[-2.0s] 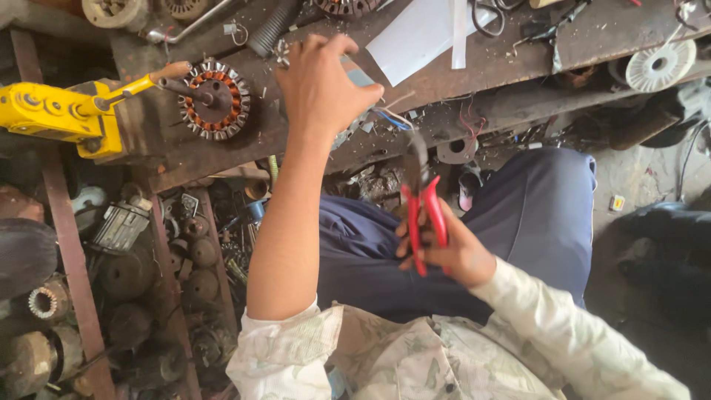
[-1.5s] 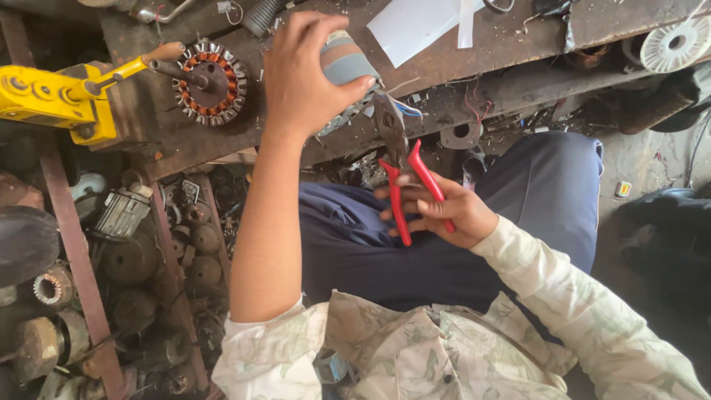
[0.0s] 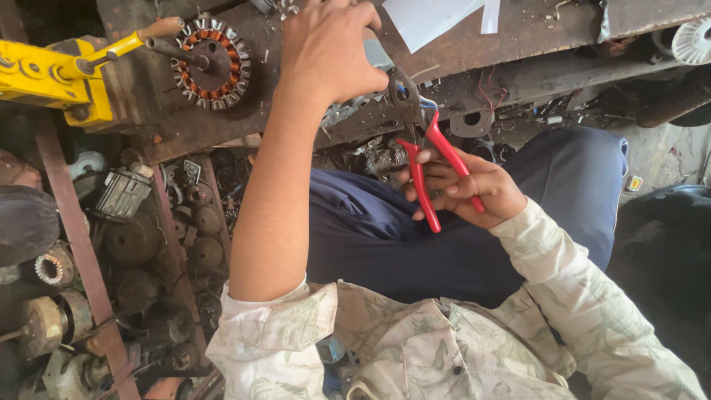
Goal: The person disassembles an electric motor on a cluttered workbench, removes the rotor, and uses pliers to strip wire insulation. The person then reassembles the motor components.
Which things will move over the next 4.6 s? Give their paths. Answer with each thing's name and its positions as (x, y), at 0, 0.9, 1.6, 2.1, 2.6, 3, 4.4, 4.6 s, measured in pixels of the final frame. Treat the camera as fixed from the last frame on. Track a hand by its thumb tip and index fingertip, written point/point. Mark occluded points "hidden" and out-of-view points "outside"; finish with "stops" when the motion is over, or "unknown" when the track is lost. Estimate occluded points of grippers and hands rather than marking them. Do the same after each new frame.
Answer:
grey electric motor: (350, 69) (341, 51) (339, 73) (334, 74) (346, 81) (345, 80) (348, 77) (357, 77)
red-handled pliers: (423, 142) (447, 122) (413, 200) (392, 198) (384, 200) (382, 200) (400, 176) (401, 168)
left hand: (376, 76)/(370, 31) (393, 55)/(386, 23) (381, 33)/(360, 18) (387, 40)/(358, 22) (383, 64)/(358, 38) (388, 66)/(364, 38) (387, 41)/(367, 35) (314, 24)/(305, 12)
right hand: (455, 193)/(420, 157) (461, 163)/(459, 125) (445, 228)/(410, 214) (424, 224)/(394, 217) (417, 218)/(392, 222) (420, 230)/(388, 224) (421, 210)/(420, 187) (422, 207)/(422, 185)

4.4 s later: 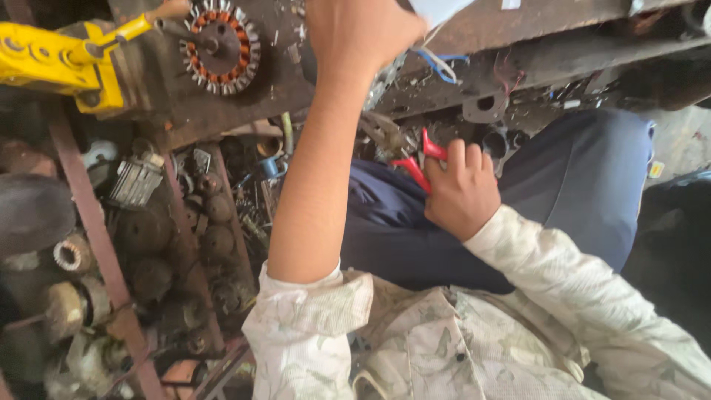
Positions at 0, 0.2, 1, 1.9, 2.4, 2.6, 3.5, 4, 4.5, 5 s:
grey electric motor: (361, 50) (370, 50) (367, 20) (380, 6) (375, 6) (378, 5) (374, 3) (375, 7) stops
red-handled pliers: (413, 156) (414, 147) (458, 94) (525, 33) outside outside outside stops
left hand: (401, 12)/(381, 5) outside (368, 55)/outside (412, 16)/outside (407, 8)/(412, 14) (415, 15)/outside outside/(421, 0) (418, 11)/outside (418, 6)/outside (413, 10)/(418, 13)
right hand: (434, 191)/(433, 167) (435, 187)/(436, 165) (485, 139)/(485, 110) (528, 102)/(535, 53) (511, 47)/outside (499, 33)/outside (505, 28)/outside stops

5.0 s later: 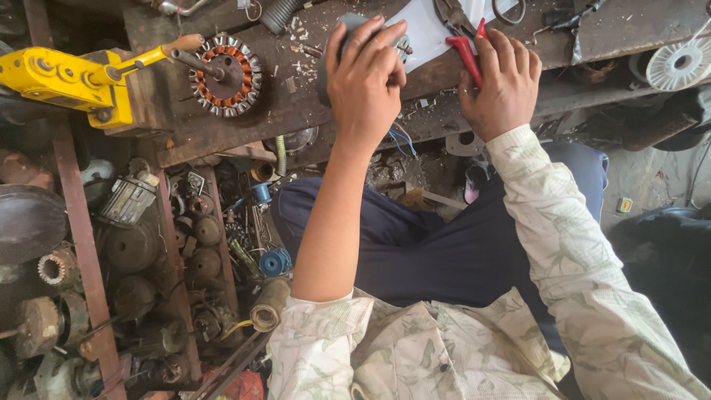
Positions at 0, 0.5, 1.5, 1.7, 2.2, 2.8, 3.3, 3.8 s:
grey electric motor: (360, 62) (359, 60) (354, 67) (352, 80) (354, 77) (359, 88) stops
red-handled pliers: (464, 37) (466, 35) (485, 31) (540, 69) (470, 82) (436, 177) (419, 169) (416, 170)
left hand: (392, 64)/(395, 66) (401, 64)/(408, 39) (403, 68)/(370, 27) (370, 41)/(358, 25) (352, 41)/(352, 25) (363, 48)/(374, 37) stops
right hand: (470, 78)/(483, 42) (471, 76)/(484, 40) (497, 63)/(497, 60) (519, 101)/(524, 70) (429, 142)/(434, 122) (447, 224)/(432, 183) (437, 215)/(410, 179) (434, 211)/(404, 180)

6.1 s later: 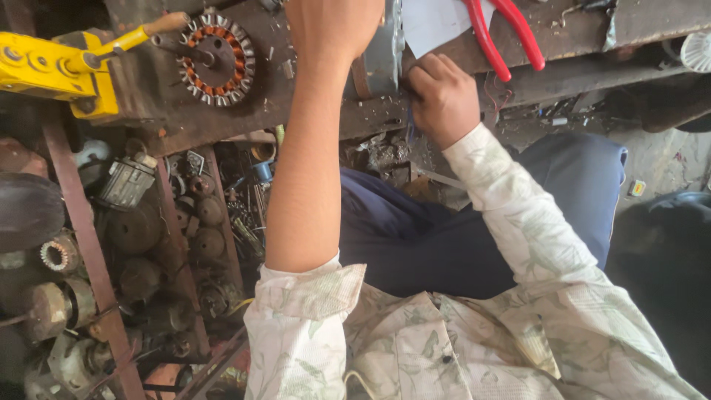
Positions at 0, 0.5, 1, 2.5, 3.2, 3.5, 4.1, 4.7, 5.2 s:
right hand: (417, 92)/(415, 83) (418, 95)/(411, 77) (400, 105)/(409, 74) (406, 103)/(401, 92) (407, 88)/(411, 78) (406, 91)/(413, 77) (405, 90)/(414, 81) (428, 72)/(437, 61) outside

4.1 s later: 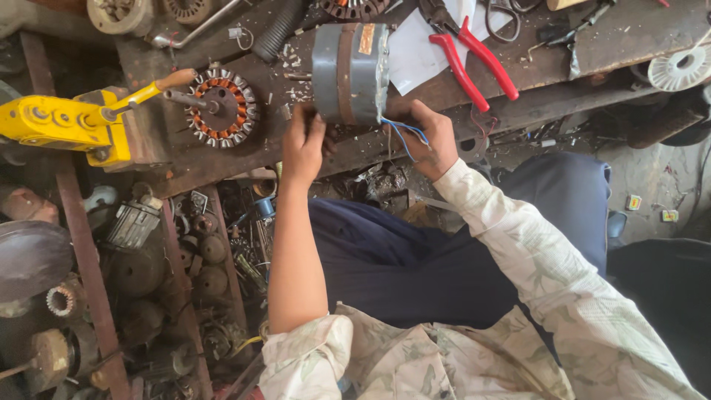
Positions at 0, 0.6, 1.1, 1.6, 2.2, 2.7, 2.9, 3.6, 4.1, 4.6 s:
grey electric motor: (349, 73) (349, 73) (349, 73) (339, 78) (335, 75) (334, 80) (333, 80) (338, 75) (346, 74) (344, 76)
left hand: (317, 114)/(323, 114) (304, 104)/(307, 106) (301, 92)/(305, 107) (292, 117)/(291, 116) (314, 123)/(318, 135) (235, 171)/(246, 168) (257, 127)/(258, 129) (292, 49)/(295, 54) stops
right hand: (387, 127)/(395, 118) (407, 111)/(414, 101) (414, 36)/(412, 43) (393, 31)/(399, 38) (353, 1)/(375, 6) (358, 9)/(377, 7) (361, 10)/(381, 11) (366, 15)/(378, 26) (369, 21)/(382, 30) (369, 25)/(380, 27)

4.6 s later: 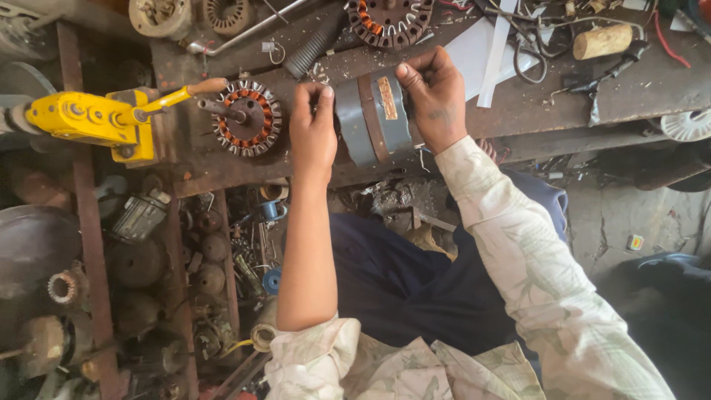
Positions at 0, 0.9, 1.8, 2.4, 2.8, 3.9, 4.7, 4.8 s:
grey electric motor: (372, 116) (371, 112) (369, 107) (365, 101) (367, 80) stops
long thin motor bolt: hidden hidden (315, 89) (418, 105) (467, 72) (472, 75) (472, 59) (470, 39)
left hand: (326, 84)/(325, 86) (323, 78)/(326, 87) (313, 90)/(307, 84) (392, 130)/(401, 114) (435, 77)/(442, 70) (436, 83)/(448, 71) (430, 71)/(441, 59) (437, 60)/(447, 44)
right hand: (399, 66)/(409, 69) (400, 66)/(405, 62) (365, 90)/(377, 81) (474, 54)/(465, 63) (511, 65)/(511, 57) (526, 57)/(492, 93) (513, 66)/(486, 96) (487, 76)/(469, 98)

